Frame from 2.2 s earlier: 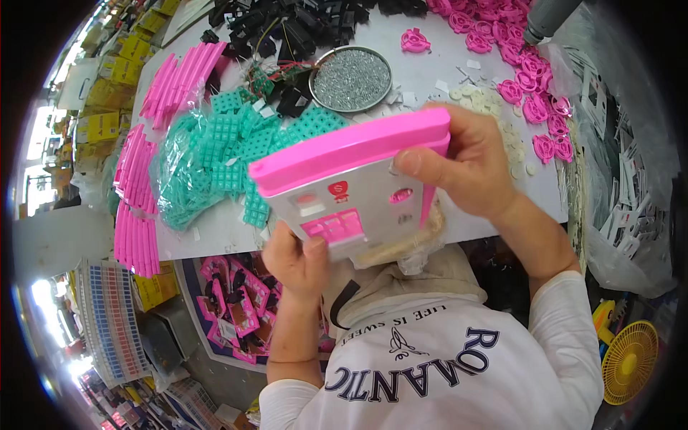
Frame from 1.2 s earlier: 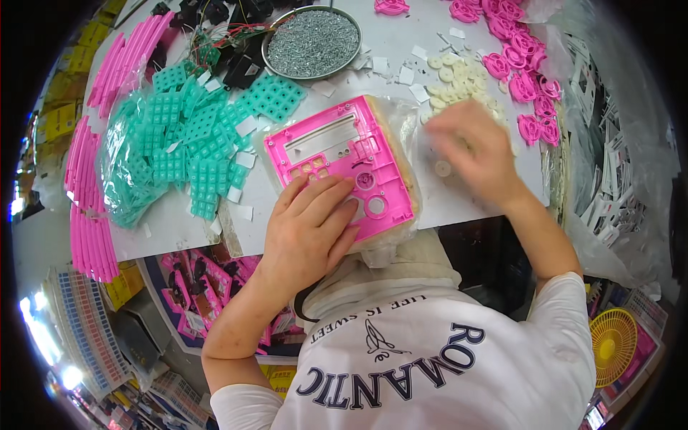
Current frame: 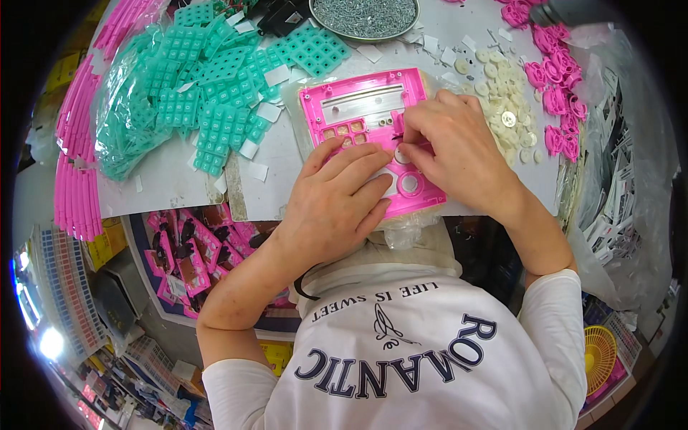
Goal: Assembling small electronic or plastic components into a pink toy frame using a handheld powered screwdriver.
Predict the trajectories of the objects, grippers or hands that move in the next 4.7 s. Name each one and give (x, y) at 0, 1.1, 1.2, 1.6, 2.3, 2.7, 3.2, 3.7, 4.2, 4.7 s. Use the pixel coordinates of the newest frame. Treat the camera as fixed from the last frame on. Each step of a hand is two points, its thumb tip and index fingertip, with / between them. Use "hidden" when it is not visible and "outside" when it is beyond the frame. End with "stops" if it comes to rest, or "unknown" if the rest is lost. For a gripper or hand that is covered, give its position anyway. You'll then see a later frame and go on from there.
gray powered screwdriver: (570, 11) (570, 11) (575, 9) (596, 141) (561, 151) (526, 134) (598, 78) hidden hidden hidden
teal rubber keypad: hidden hidden hidden hidden hidden hidden hidden (367, 208) (350, 152) (339, 162)
left hand: (381, 203)/(386, 182) (373, 12)/(358, 16) (376, 12)/(363, 14) (403, 165)/(405, 160) (398, 189)/(398, 170) (398, 190)/(402, 176) (218, 57)/(217, 68) (321, 162)/(353, 172) (266, 189)/(283, 178) (272, 187)/(287, 174)

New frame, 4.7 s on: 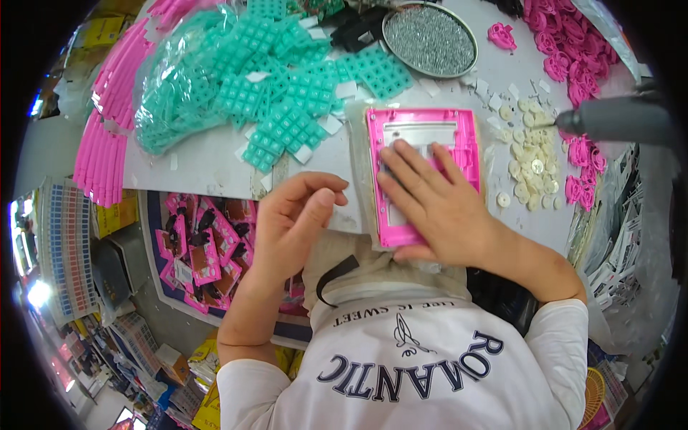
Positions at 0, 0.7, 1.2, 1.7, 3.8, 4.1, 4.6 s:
brown circuit board with wires: hidden hidden outside hidden (139, 140) (145, 141) (180, 130)
brown circuit board with wires: hidden hidden hidden outside (334, 88) (332, 82) (330, 75)
left hand: (326, 195)/(340, 185) (367, 12)/(368, 0) outside unknown
right hand: (401, 251)/(388, 173) (429, 250)/(427, 191) (452, 226)/(454, 197) (415, 177)/(419, 147) (354, 103)/(347, 86) (284, 124)/(272, 102) (287, 125)/(282, 114)

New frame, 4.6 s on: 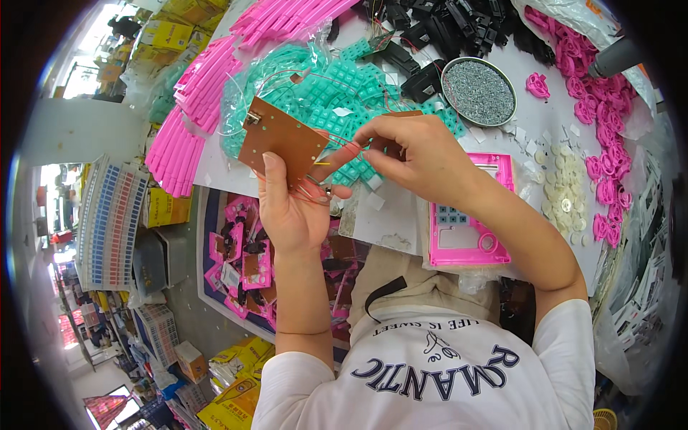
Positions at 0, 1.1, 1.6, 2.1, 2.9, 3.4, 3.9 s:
brown circuit board with wires: (282, 143) (278, 142) (299, 127) (304, 127) (310, 124) (355, 194) (393, 156)
brown circuit board with wires: (402, 120) hidden hidden hidden (416, 136) (418, 141) hidden
left hand: (254, 160)/(284, 124) (254, 157)/(291, 129) (351, 151)/(317, 118) (363, 151)/(323, 127) (357, 158)/(329, 127) (332, 220)/(334, 170) (377, 218)/(376, 184)
right hand: (368, 155)/(363, 147) (379, 145)/(369, 139) (376, 150)/(376, 150) (381, 144)/(376, 139) (414, 99)/(408, 81) (391, 219)/(402, 211) (398, 210)/(389, 188)

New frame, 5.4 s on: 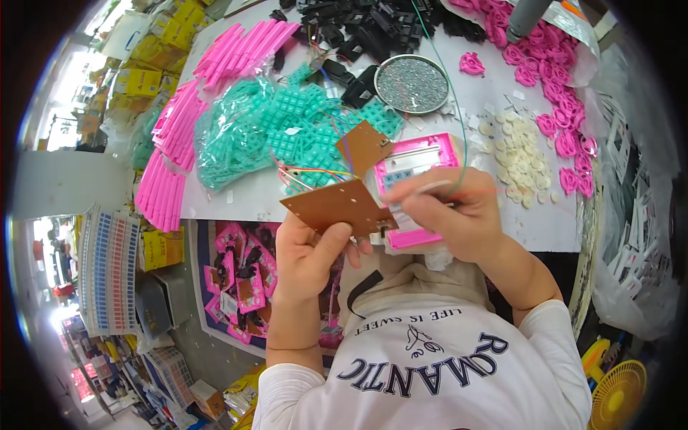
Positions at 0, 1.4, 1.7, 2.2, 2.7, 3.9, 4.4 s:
brown circuit board with wires: (339, 209) (418, 251) (417, 246) (413, 253) (403, 252) (409, 257) (430, 194)
left hand: (342, 228)/(342, 194) (406, 264)/(401, 199) (404, 261)/(385, 197) (400, 266)/(387, 215) (392, 267)/(381, 225) (403, 273)/(403, 251) (400, 276)/(396, 231)
right hand: (406, 208)/(386, 197) (433, 237)/(419, 232) (438, 225)/(433, 228) (438, 251)/(412, 226) (432, 249)/(413, 214) (415, 257)/(403, 240) (431, 181)/(434, 174)

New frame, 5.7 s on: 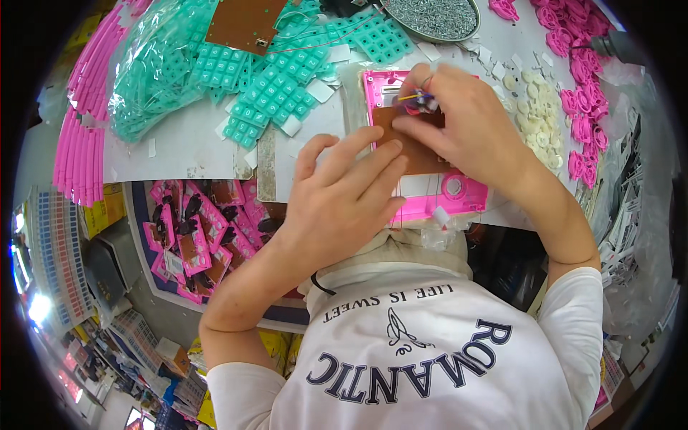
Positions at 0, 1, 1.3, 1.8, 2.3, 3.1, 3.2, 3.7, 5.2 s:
gray powered screwdriver: hidden hidden hidden hidden hidden (614, 127) (603, 122) (642, 184) (623, 211)
brown circuit board with wires: (409, 142) (393, 149) (412, 142) (408, 139) stops
pinch of small screws: hidden hidden hidden hidden (447, 159) (442, 158) (441, 157) (438, 157) (419, 175)
left hand: (390, 196)/(391, 160) (412, 97)/(411, 76) (436, 24)/(432, 19) (450, 41)/(439, 35) (426, 168)/(433, 160) (405, 167)/(396, 169) (406, 170)/(396, 172) (421, 164)/(420, 159) (400, 182)/(400, 178)
right hand: (408, 106)/(411, 69) (406, 214)/(406, 153) (421, 212)/(419, 157) (615, 72)/(581, 2) (651, 295)/(655, 193) (522, 124)/(515, 76) (483, 117)/(487, 81) (620, 220)/(583, 119) (573, 289)/(545, 173)

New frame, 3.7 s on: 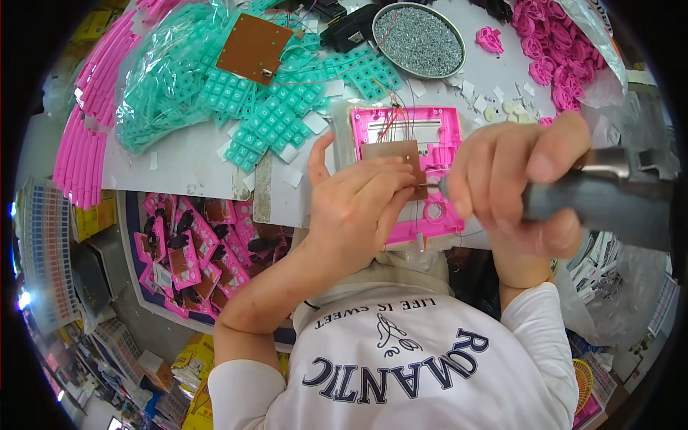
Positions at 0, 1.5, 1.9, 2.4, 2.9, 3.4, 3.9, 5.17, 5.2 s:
gray powered screwdriver: (597, 202) (580, 227) (561, 217) (525, 157) (604, 58) stops
pinch of small screws: (419, 186) (402, 202) (393, 197) hidden hidden hidden hidden hidden hidden
left hand: (405, 193)/(403, 188) (385, 208)/(385, 205) (385, 204)/(375, 198) (389, 227)/(376, 208) (406, 228)/(403, 222) (394, 202)/(392, 194) (397, 203)/(398, 194) (393, 203)/(393, 196) (393, 203)/(393, 196)
right hand: (568, 234)/(536, 155) (524, 291)/(498, 202) (479, 255)/(459, 178) (351, 186)/(382, 152) (513, 146)/(545, 89) (416, 189)/(410, 182) (418, 195)/(416, 190) stops

